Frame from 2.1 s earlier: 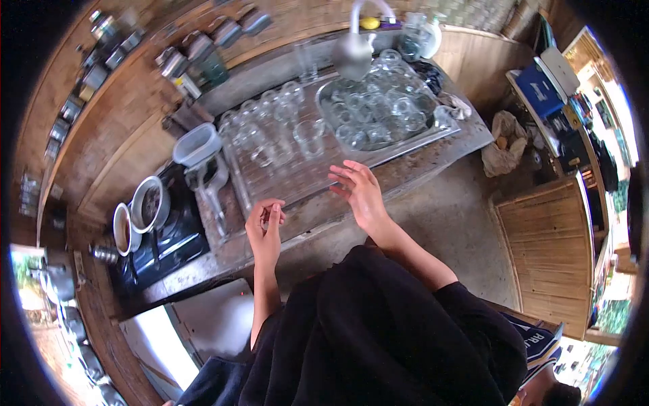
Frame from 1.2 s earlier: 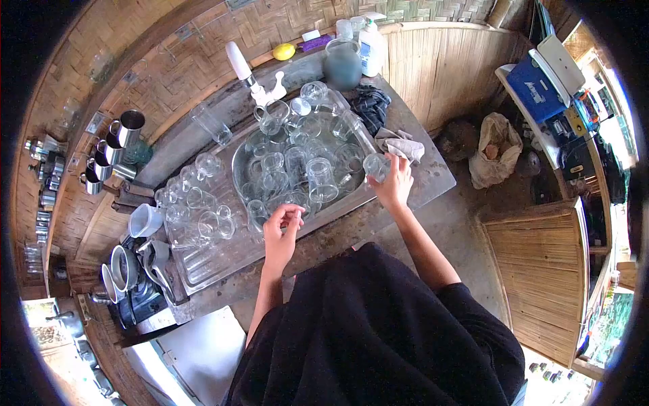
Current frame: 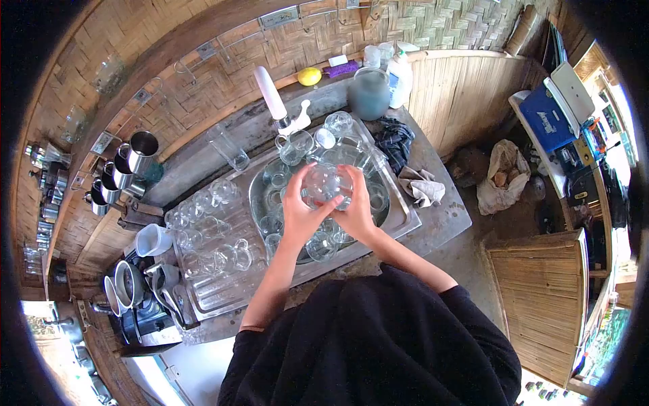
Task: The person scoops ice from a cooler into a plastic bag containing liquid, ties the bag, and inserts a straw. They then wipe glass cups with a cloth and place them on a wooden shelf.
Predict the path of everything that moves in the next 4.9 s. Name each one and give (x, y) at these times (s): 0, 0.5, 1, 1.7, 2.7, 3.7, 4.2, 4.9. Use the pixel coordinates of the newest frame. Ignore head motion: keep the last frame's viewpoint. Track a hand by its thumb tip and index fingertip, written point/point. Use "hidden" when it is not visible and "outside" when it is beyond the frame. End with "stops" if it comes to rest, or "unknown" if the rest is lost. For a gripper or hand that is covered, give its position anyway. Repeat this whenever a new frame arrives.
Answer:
clear glass mug with handle: (326, 187) (338, 195) (348, 188) (343, 193) (306, 201) (310, 213) (314, 208) (326, 215)
grey wiping cloth: (423, 188) (423, 188) (423, 188) (379, 185) (328, 184) (332, 187) (341, 183) (348, 202)
left hand: (338, 197)/(312, 164) (339, 203)/(326, 184) (330, 193)/(336, 199) (327, 196)/(332, 200) (309, 213)/(304, 215) (306, 211)/(302, 215) (299, 208)/(300, 214) (303, 211)/(309, 220)
right hand: (322, 205)/(341, 166) (334, 207)/(360, 176) (390, 190)/(401, 168) (384, 186)/(393, 159) (329, 206)/(312, 187) (326, 212)/(307, 199) (332, 187)/(329, 173) (351, 183)/(345, 179)

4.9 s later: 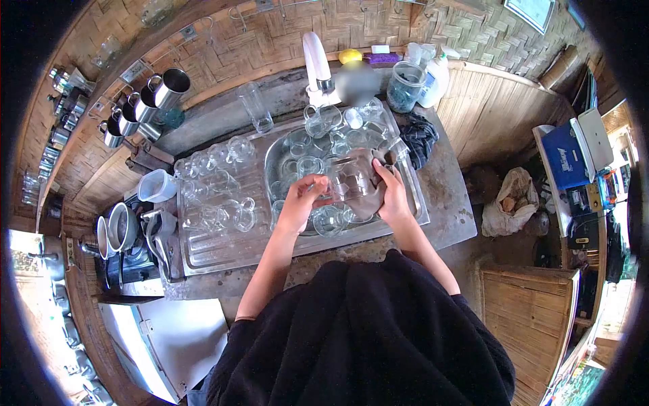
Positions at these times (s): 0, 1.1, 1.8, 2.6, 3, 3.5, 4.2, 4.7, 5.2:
clear glass mug with handle: (350, 181) (394, 183) (393, 191) (264, 222) (203, 220) (184, 171) (202, 175) (210, 182) (206, 182)
grey wiping cloth: (367, 181) (409, 190) (442, 210) (437, 208) stops
left hand: (322, 178)/(327, 188) (377, 174)/(374, 185) (381, 185)/(377, 193) (241, 241)/(240, 243) (185, 240)/(180, 239) (166, 190)/(167, 186) (181, 197)/(172, 185) (189, 196)/(175, 183) (185, 198)/(174, 188)
right hand: (375, 161)/(370, 157) (422, 175)/(415, 173) (419, 185)/(420, 176) (262, 245)/(261, 203) (200, 246)/(186, 207) (184, 186)/(173, 157) (205, 183)/(190, 166) (212, 190)/(197, 172) (206, 192)/(195, 171)

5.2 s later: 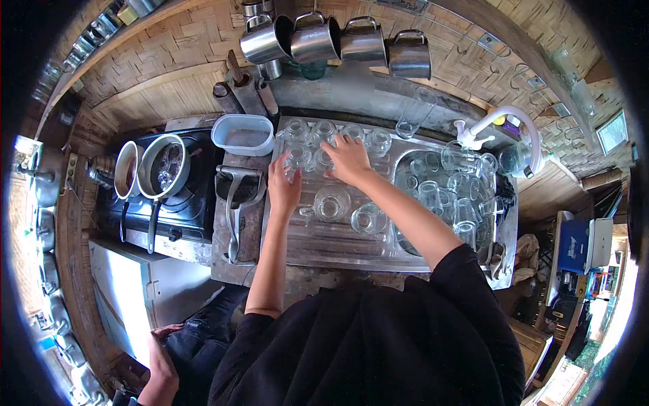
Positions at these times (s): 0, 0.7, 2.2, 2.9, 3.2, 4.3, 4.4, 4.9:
grey wiping cloth: (493, 259) (493, 259) (493, 259) (499, 251) (507, 239) stops
clear drinking glass: hidden (361, 175) (514, 245) (515, 245) (512, 238) (518, 250) (517, 254) (522, 255)
left hand: (300, 171)/(288, 153) (315, 178)/(311, 161) (506, 250)/(509, 221) (508, 249)/(510, 227) (507, 239)/(502, 221) (502, 252)/(501, 232) (508, 256)/(508, 237) (508, 255)/(507, 239)
right hand: (329, 175)/(324, 144) (363, 191)/(362, 158) (494, 255)/(510, 233) (508, 263)/(515, 252) (523, 260)/(533, 241) (515, 259)/(525, 242) (514, 253)/(516, 235) (510, 256)/(528, 239)

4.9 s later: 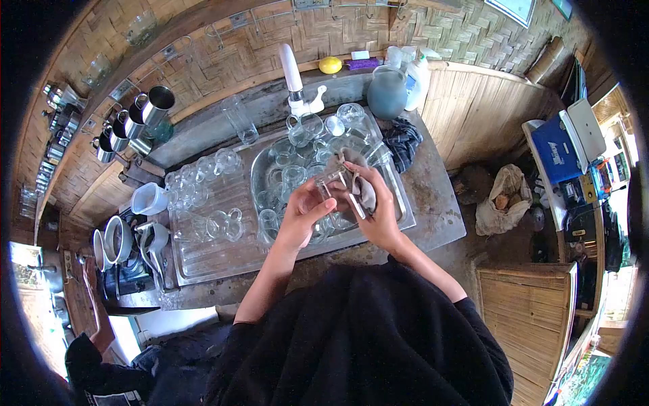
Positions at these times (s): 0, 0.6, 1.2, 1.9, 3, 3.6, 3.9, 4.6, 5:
grey wiping cloth: (359, 183) (371, 180) (364, 175) (368, 176) (357, 180) (354, 184) (339, 183) (347, 184) (359, 181)
left hand: (333, 200)/(335, 182) (346, 195)/(342, 175) (345, 201)/(328, 174) (357, 204)/(333, 176) (334, 194)/(331, 179) (336, 194)/(331, 177) (330, 190)/(326, 174) (335, 198)/(325, 178) (343, 196)/(335, 178)
right hand: (352, 199)/(352, 165) (360, 188)/(363, 157) (358, 192)/(359, 160) (358, 190)/(365, 158) (347, 188)/(360, 157) (340, 200)/(352, 160) (341, 202)/(338, 164) (341, 200)/(349, 166) (345, 192)/(361, 163)

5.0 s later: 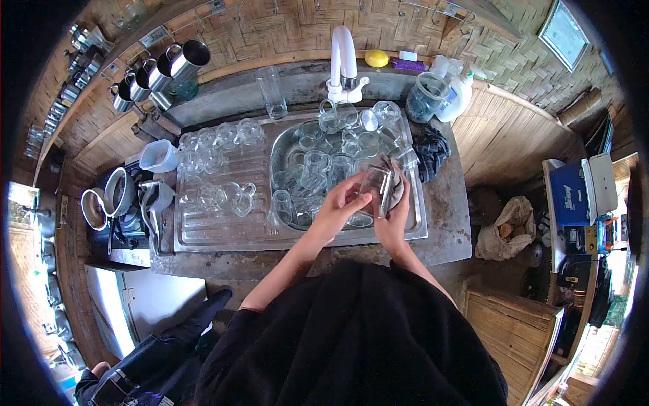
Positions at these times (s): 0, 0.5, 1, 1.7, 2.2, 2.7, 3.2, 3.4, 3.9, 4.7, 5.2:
grey wiping cloth: (391, 185) (388, 178) (428, 210) (437, 220) stops
clear drinking glass: (375, 186) (359, 191) (390, 183) (375, 193) (282, 192) (208, 159) (144, 111) (116, 95) hidden hidden hidden
left hand: (371, 196)/(365, 175) (375, 205)/(356, 172) (399, 193)/(386, 167) (380, 218)/(371, 174) (281, 217)/(263, 181) (208, 194)/(188, 159) (146, 146)/(122, 119) (115, 126)/(91, 107) unknown
right hand: (373, 192)/(395, 166) (372, 194)/(387, 167) (427, 218)/(443, 201) (386, 203)/(389, 185) (278, 210)/(284, 180) (198, 191)/(198, 139) (131, 145)/(140, 100) (100, 130)/(108, 86) unknown

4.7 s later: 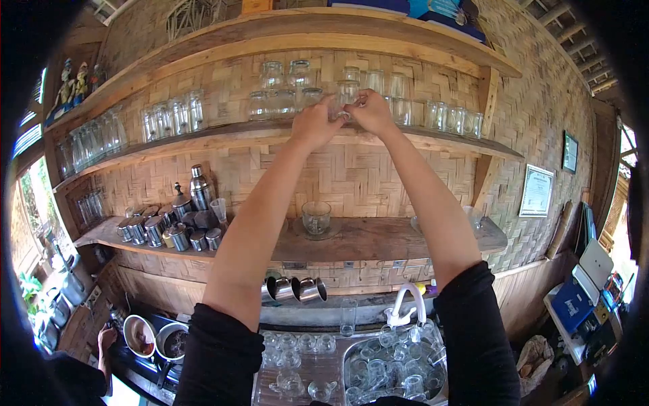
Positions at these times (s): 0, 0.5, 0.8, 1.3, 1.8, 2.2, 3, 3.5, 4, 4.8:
clear drinking glass: (347, 98) (355, 103) (355, 104) (354, 107) (354, 107) (363, 108) (363, 108) hidden hidden hidden
left hand: (348, 118)/(332, 101) (345, 124)/(327, 114) (345, 124)/(329, 115) (345, 123)/(326, 113) (353, 132)/(328, 116) (354, 131)/(332, 111) (374, 339)/(376, 316) (347, 405)/(352, 396) outside/(358, 394) (363, 404)/(356, 392)
right hand: (343, 108)/(360, 99) (349, 113)/(362, 108) (351, 113)/(375, 96) (358, 114)/(368, 101) (358, 115)/(364, 107) (366, 120)/(374, 111) (406, 320)/(414, 292) (418, 397)/(425, 387) (399, 399)/(401, 392) (421, 390)/(420, 385)

